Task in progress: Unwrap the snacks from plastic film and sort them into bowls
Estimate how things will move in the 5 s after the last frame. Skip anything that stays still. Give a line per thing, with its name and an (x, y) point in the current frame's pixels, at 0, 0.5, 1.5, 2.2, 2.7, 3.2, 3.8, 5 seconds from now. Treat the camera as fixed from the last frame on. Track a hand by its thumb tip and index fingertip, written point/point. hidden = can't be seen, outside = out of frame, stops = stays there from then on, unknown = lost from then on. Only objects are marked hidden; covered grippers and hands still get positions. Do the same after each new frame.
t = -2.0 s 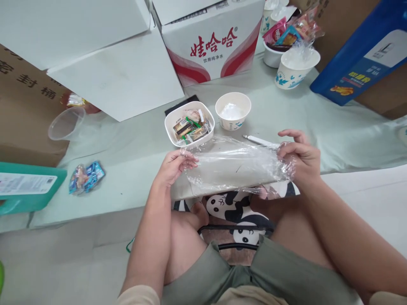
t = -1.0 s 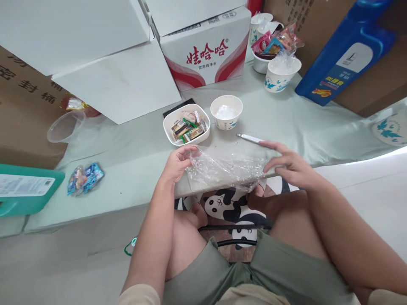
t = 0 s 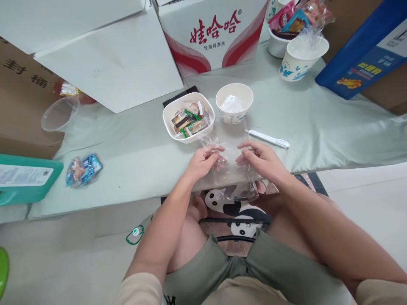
clear plastic film sheet: (231, 165) (224, 170) (223, 153) (230, 158) (232, 168) (214, 141) (234, 95) (232, 100)
left hand: (225, 152)/(224, 151) (210, 150)/(212, 154) (216, 154)/(211, 139) (210, 160)/(211, 154) (226, 168)/(227, 156) (209, 141)/(211, 138) (225, 94)/(237, 84) unknown
right hand: (237, 152)/(236, 150) (240, 150)/(241, 156) (232, 148)/(234, 148) (251, 148)/(247, 153) (233, 165)/(233, 168) (257, 136)/(252, 133) (260, 136)/(257, 126) (259, 135)/(255, 128)

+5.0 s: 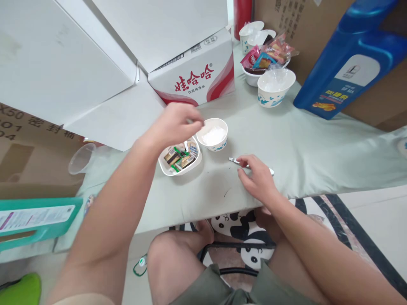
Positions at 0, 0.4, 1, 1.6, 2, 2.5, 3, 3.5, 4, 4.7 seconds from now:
clear plastic film sheet: hidden hidden hidden (108, 186) (185, 188) (205, 179) (190, 174) (214, 185) (204, 184) (209, 185)
pink and orange snack packet: (91, 207) (91, 207) (99, 205) (105, 188) (181, 192) (203, 180) (187, 175) (213, 185) (209, 186) (216, 186)
slim white utility knife: (251, 166) (251, 166) (251, 166) (256, 163) (260, 162) (225, 179) (247, 175) (272, 156) stops
right hand: (240, 169)/(235, 163) (225, 182)/(223, 179) (210, 191)/(209, 188) (225, 181)/(225, 173) (249, 170)/(253, 162) (214, 189)/(217, 197) (235, 185)/(237, 186) (239, 177)/(236, 170) (221, 192)/(212, 180) (240, 178)/(235, 181)

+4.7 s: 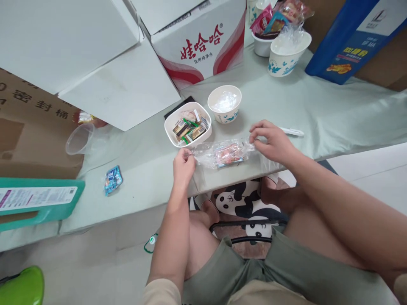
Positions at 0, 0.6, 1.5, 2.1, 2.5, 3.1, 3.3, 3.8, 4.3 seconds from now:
clear plastic film sheet: (221, 153) (224, 154) (226, 173) (222, 176) (222, 174) (224, 173) (222, 171) (214, 172) (216, 174)
pink and orange snack packet: (229, 153) (231, 154) (227, 153) (226, 160) (226, 163) (209, 105) (177, 94) (167, 111) (168, 126)
left hand: (192, 160)/(192, 156) (195, 149)/(196, 149) (210, 157)/(213, 155) (192, 144)/(194, 143) (187, 146)/(190, 146) (189, 148)/(193, 151) stops
right hand: (253, 143)/(249, 147) (252, 138)/(248, 142) (242, 152)/(240, 145) (228, 164)/(224, 155) (233, 164)/(225, 156) (204, 120)/(207, 102) (181, 104)/(176, 91) (171, 112)/(162, 111) (170, 121)/(168, 130)

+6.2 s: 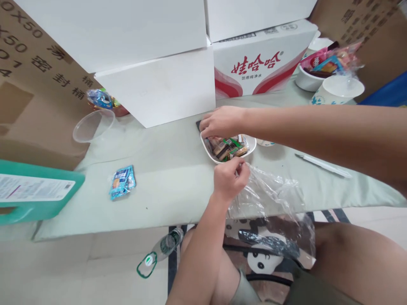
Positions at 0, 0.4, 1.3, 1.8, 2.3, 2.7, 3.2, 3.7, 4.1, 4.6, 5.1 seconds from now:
clear plastic film sheet: (270, 212) (267, 208) (271, 202) (293, 201) (284, 199) (287, 195) (302, 196) (305, 190) (310, 184) (306, 190) (327, 202)
left hand: (243, 165)/(246, 169) (243, 165)/(247, 169) (241, 161)/(236, 162) (243, 164)/(237, 166) (256, 165)/(260, 170) (253, 153)/(246, 157) (246, 160)/(242, 160) (269, 209)/(256, 170) (263, 171)/(247, 160) (251, 170)/(237, 166) (264, 172)/(253, 165)
right hand: (214, 138)/(207, 141) (215, 142)/(201, 148) (299, 170)/(295, 172) (317, 156)/(312, 164) (306, 167)/(299, 172) (318, 163)/(317, 172) (338, 180)/(334, 168) (335, 164)/(345, 166) (359, 166)/(359, 167) (346, 165)/(356, 165) (385, 182)/(379, 167)

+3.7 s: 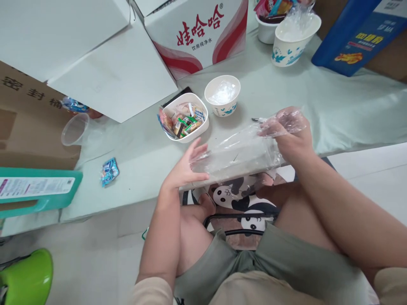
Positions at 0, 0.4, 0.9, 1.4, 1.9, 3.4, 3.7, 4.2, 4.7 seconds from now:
clear plastic film sheet: (242, 152) (241, 146) (246, 153) (257, 159) (245, 153) (231, 153) (231, 153) (233, 159) (230, 151)
left hand: (209, 174)/(205, 143) (200, 141)/(192, 134) (202, 143)/(194, 143) (212, 143)/(207, 139) (200, 136)/(195, 137) (226, 149)/(226, 145) (222, 146)/(221, 139) (206, 140)/(211, 147) (213, 148)/(211, 136)
right hand: (264, 122)/(275, 121) (272, 118)/(283, 119) (270, 120)/(285, 118) (286, 129)/(295, 116) (290, 132)/(295, 126) (233, 141)/(238, 140) (234, 141)/(235, 137) (248, 141)/(244, 144) (238, 139)/(243, 123)

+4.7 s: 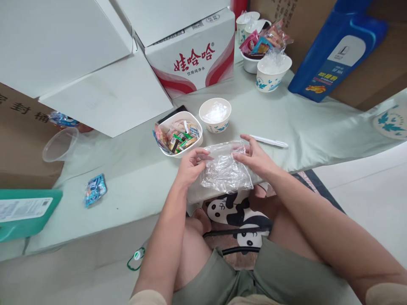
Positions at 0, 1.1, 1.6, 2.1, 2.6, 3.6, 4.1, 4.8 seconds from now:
clear plastic film sheet: (225, 167) (225, 160) (229, 170) (225, 168) (234, 144) (222, 125) (217, 117) (217, 117)
blue film-wrapped snack packet: (95, 190) (95, 190) (95, 190) (95, 190) (95, 190) (95, 190) (95, 190) (111, 175)
left hand: (209, 164)/(207, 153) (198, 152)/(203, 152) (213, 163)/(209, 147) (225, 169)/(225, 158) (212, 161)/(209, 159) (207, 162)/(208, 164) unknown
right hand: (232, 156)/(236, 141) (244, 148)/(240, 155) (235, 170)/(237, 165) (231, 168)/(226, 167) (240, 149)/(245, 150) (205, 115)/(218, 116) (104, 197)/(87, 195) (103, 180)/(106, 179)

